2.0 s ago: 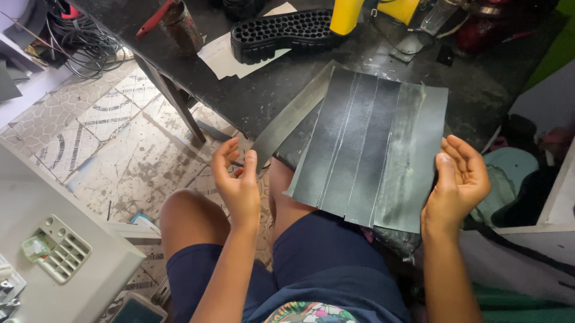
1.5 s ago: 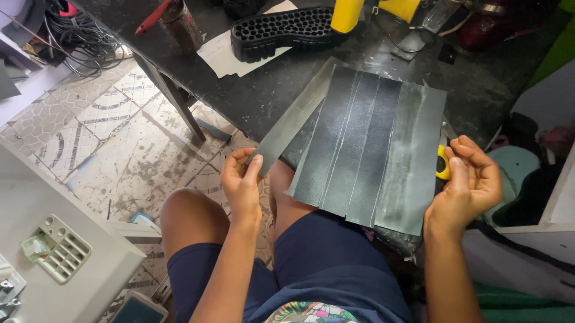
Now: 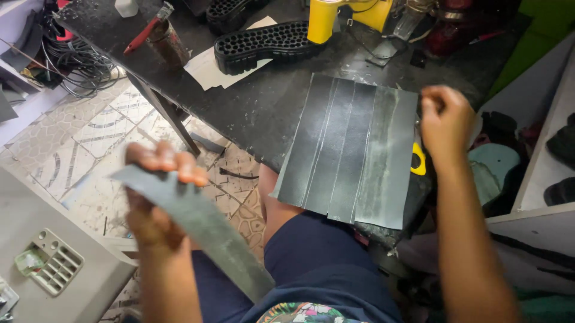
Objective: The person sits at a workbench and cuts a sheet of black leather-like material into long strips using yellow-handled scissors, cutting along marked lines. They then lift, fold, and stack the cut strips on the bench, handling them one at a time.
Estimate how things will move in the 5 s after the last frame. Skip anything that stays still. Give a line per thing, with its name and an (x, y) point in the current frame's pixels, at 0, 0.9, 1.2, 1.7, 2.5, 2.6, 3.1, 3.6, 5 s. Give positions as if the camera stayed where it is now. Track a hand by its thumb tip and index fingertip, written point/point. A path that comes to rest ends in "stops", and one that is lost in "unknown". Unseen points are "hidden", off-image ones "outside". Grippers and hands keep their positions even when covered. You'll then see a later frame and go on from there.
black leather strip: (208, 228) (248, 216) (251, 212) (247, 208) (216, 217) (218, 215) (324, 181) (371, 159) (346, 145)
dark leather sheet with strips: (350, 151) (322, 141) (319, 141) (315, 150) (299, 142) (299, 142) (299, 142) (299, 142) (311, 125)
left hand: (149, 200)/(152, 171) (231, 177)/(228, 168) (247, 181)/(244, 173) (256, 183)/(252, 176) (212, 192)/(207, 183) (211, 187)/(205, 175) (314, 92)/(305, 78) (362, 111)/(359, 92) (322, 92)/(324, 96)
right hand: (424, 102)/(423, 96) (317, 68)/(319, 64) (313, 74)/(319, 71) (354, 79)/(356, 78) (355, 213)/(356, 186) (368, 211)/(362, 200) (360, 218)/(354, 201) (399, 136)/(404, 126) (348, 93)/(347, 101)

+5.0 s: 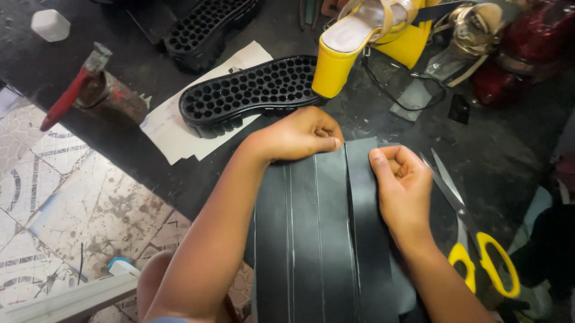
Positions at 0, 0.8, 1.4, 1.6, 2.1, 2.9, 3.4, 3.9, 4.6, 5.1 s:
black leather strip: (370, 233) (368, 229) (369, 227) (369, 227) (366, 223) (367, 215) (368, 215) (369, 216) (364, 211) (363, 207)
dark leather sheet with strips: (323, 238) (318, 206) (318, 200) (318, 198) (318, 190) (324, 173) (326, 171) (327, 171) (326, 173) (323, 174)
left hand: (336, 148)/(337, 149) (337, 146)/(337, 150) (339, 148)/(341, 151) (339, 147)/(341, 149) (338, 143)/(340, 147) (343, 137)/(352, 134) (346, 138)/(355, 132) stops
right hand: (374, 153)/(371, 162) (375, 157)/(373, 160) (377, 161)/(374, 163) (377, 162)/(373, 164) (376, 162)/(371, 163) (381, 160)/(377, 159) (383, 162)/(379, 162) (385, 163)/(379, 165) (382, 166)/(387, 148) (383, 167)/(389, 161)

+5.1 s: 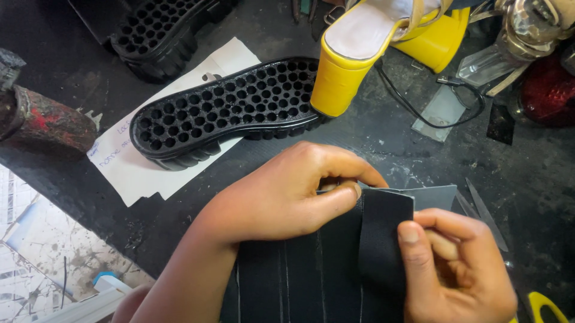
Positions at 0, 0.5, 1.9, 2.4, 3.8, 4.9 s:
black leather strip: (383, 283) (382, 279) (394, 289) (389, 294) (388, 299) (389, 310)
dark leather sheet with strips: (328, 289) (329, 290) (329, 290) (331, 292) (338, 306) (334, 314)
left hand: (354, 197)/(380, 186) (355, 198)/(380, 187) (358, 198)/(382, 188) (359, 204)/(388, 191) (356, 240)/(392, 238) (361, 212)/(376, 207)
right hand: (411, 225)/(420, 216) (414, 220)/(411, 223) (408, 210)/(412, 208) (409, 214)/(412, 216) (413, 255)/(443, 262) (391, 250)/(402, 244)

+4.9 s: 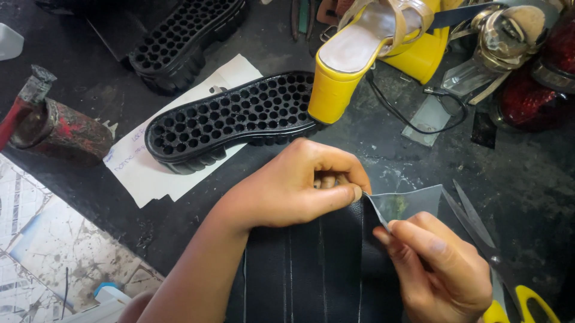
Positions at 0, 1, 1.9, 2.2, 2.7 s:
black leather strip: (379, 283) (369, 270) (369, 269) (369, 270) (387, 285)
left hand: (353, 196)/(366, 193) (386, 177)/(373, 194) (378, 184)/(367, 190) (379, 183)/(367, 189) (385, 170)/(358, 186)
right hand: (381, 232)/(390, 223) (371, 225)/(384, 219) (372, 239)/(372, 226) (370, 239)/(370, 231) (393, 216)/(414, 208)

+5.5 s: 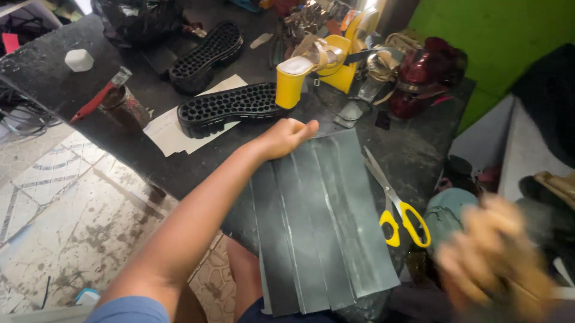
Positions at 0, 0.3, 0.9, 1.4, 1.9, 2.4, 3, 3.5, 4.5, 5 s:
black leather strip: hidden (347, 215) (337, 191) (339, 191) (339, 195) (341, 192) (334, 189) (335, 190) (329, 186) (328, 186)
dark leather sheet with strips: (319, 223) (306, 230) (304, 201) (298, 186) (296, 181) stops
left hand: (317, 130)/(306, 144) (313, 147)/(313, 149) (307, 143)/(316, 147) (305, 139)/(313, 144) stops

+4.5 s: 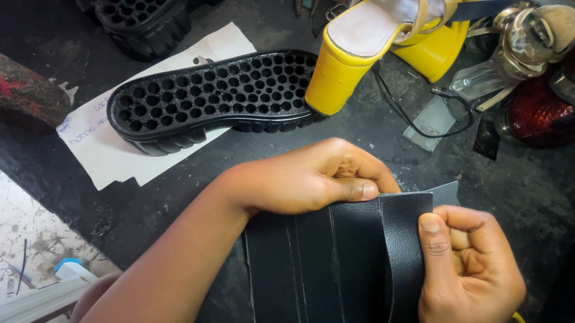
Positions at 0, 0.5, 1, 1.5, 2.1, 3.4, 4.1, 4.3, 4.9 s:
black leather strip: (407, 292) (407, 294) (407, 292) (407, 292) (400, 289) (421, 310) outside outside outside
dark leather sheet with strips: (346, 289) (345, 289) (344, 289) (345, 290) (342, 289) outside outside (327, 315) (333, 316)
left hand: (376, 199)/(395, 202) (379, 198)/(396, 204) (381, 202)/(398, 200) (385, 199)/(394, 200) (370, 199)/(387, 195) (391, 218)/(384, 209) (366, 230)/(364, 217) (370, 203)/(372, 188) (381, 205)/(380, 198)
right hand: (426, 216)/(430, 218) (411, 221)/(430, 213) (411, 220)/(428, 213) (408, 221)/(429, 211) (404, 214)/(424, 205) outside/(423, 296) outside outside outside

